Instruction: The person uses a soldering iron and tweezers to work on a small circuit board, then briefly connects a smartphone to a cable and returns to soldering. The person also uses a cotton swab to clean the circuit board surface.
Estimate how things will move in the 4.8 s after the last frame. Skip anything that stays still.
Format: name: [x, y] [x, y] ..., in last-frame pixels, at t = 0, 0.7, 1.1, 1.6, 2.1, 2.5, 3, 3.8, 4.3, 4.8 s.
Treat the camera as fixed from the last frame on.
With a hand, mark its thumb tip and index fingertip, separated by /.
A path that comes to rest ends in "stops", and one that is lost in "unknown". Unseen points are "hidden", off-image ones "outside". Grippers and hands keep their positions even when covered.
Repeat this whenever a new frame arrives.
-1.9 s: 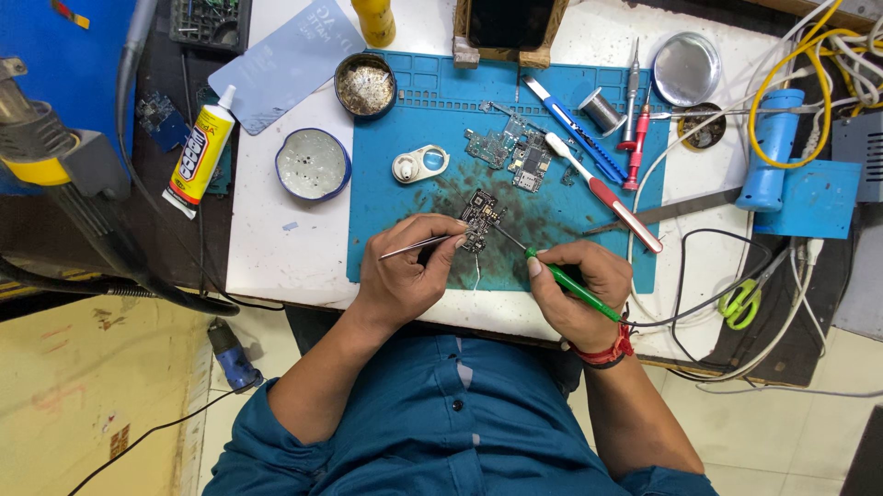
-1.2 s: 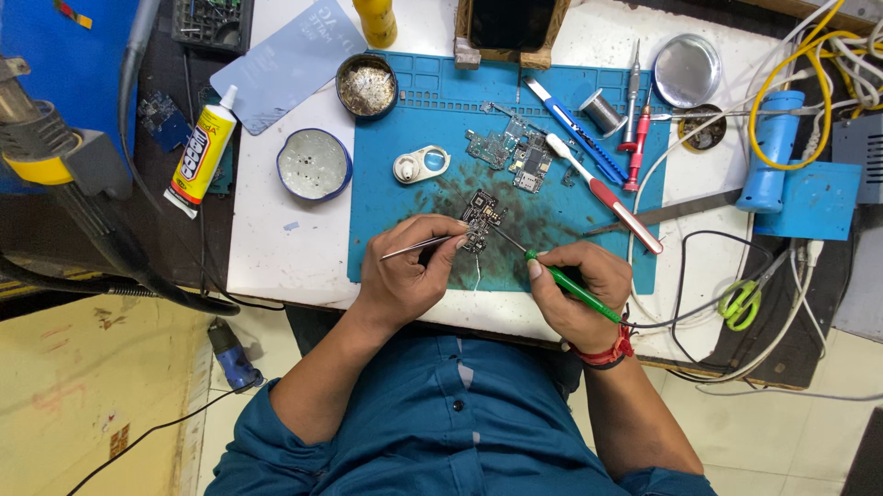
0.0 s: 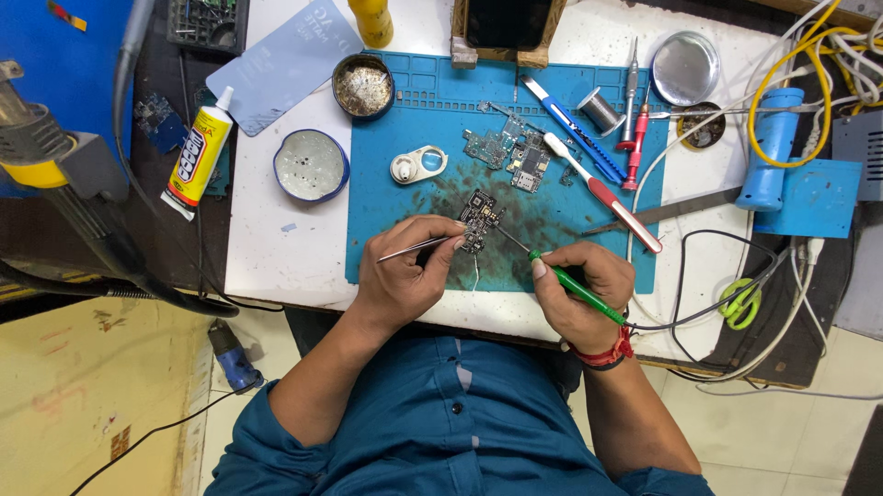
green soldering iron: [563, 278] [561, 280] [561, 280] [562, 278] [562, 278] [560, 278] [558, 278] [501, 246] [506, 248] [514, 251]
metal tweezers: [418, 247] [418, 247] [418, 248] [418, 247] [419, 247] [419, 248] [418, 248] [399, 244] [385, 247] [258, 198]
small black circuit board: [477, 220] [477, 220] [477, 220] [477, 220] [477, 220] [477, 220] [477, 220] [470, 237] [470, 229] [472, 224]
left hand: [462, 238]/[459, 226] [461, 239]/[460, 228] [462, 239]/[459, 227] [461, 239]/[461, 228] [462, 239]/[459, 228] [462, 239]/[460, 228] [463, 241]/[460, 229] [443, 232]/[438, 219] [426, 234]/[419, 221] [299, 169]/[289, 161]
right hand: [538, 261]/[547, 262] [535, 263]/[545, 262] [536, 262]/[546, 261] [535, 261]/[545, 260] [536, 260]/[546, 259] [534, 261]/[545, 260] [532, 262]/[542, 261] [498, 251]/[479, 209] [478, 247]/[487, 208] [475, 245]/[496, 208]

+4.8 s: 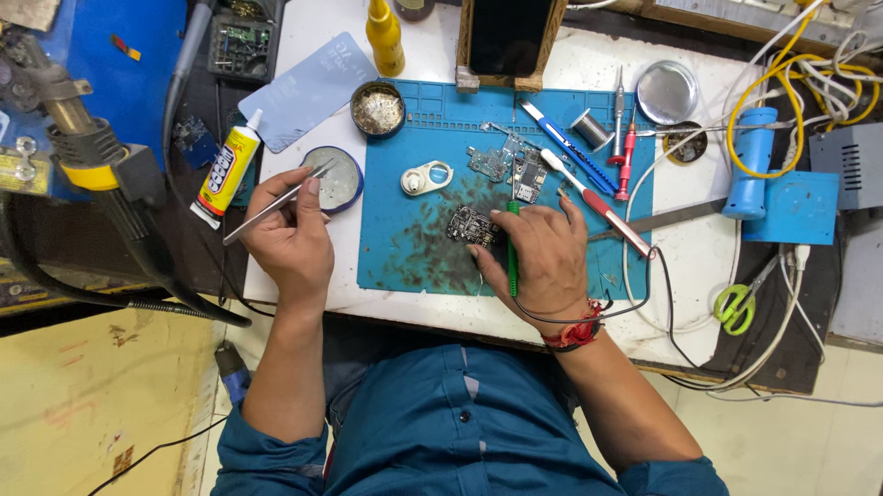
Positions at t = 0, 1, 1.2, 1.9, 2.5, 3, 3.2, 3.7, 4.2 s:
green soldering iron: [512, 252] [519, 250] [531, 248] [547, 306] [542, 301] stops
metal tweezers: [277, 204] [278, 214] [328, 229] [420, 252] stops
left hand: [316, 179]/[307, 172] [324, 189]/[316, 182] [371, 212]/[367, 205] [456, 246]/[451, 241] stops
right hand: [476, 248]/[495, 212] [485, 246]/[501, 217] [506, 237]/[511, 216] [525, 293]/[535, 284] [519, 289]/[528, 285] stops

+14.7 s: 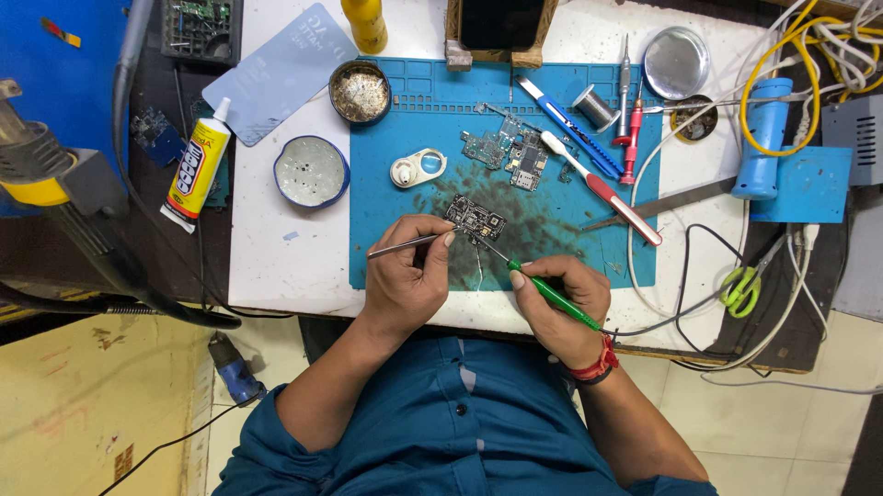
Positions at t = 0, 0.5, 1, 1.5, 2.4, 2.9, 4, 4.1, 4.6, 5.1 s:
green soldering iron: [542, 288] [544, 287] [542, 287] [540, 287] [541, 284] [536, 289] [501, 239] [496, 243] [509, 243] [508, 247]
metal tweezers: [413, 242] [412, 243] [413, 243] [411, 244] [410, 242] [400, 246] [369, 265] [379, 257] [413, 257] [409, 238]
left hand: [448, 233]/[447, 229] [450, 233]/[447, 228] [448, 233]/[446, 226] [449, 232]/[446, 227] [446, 232]/[443, 227] [439, 235]/[434, 224] [400, 233]/[407, 214] [407, 234]/[415, 215] [434, 240]/[435, 211] [431, 227]/[433, 205]
right hand: [517, 276]/[527, 269] [518, 274]/[527, 269] [517, 275]/[527, 268] [515, 275]/[523, 267] [519, 274]/[529, 267] [503, 273]/[512, 253] [449, 251]/[498, 190] [457, 250]/[487, 195] [475, 249]/[504, 200] [478, 241]/[505, 206]

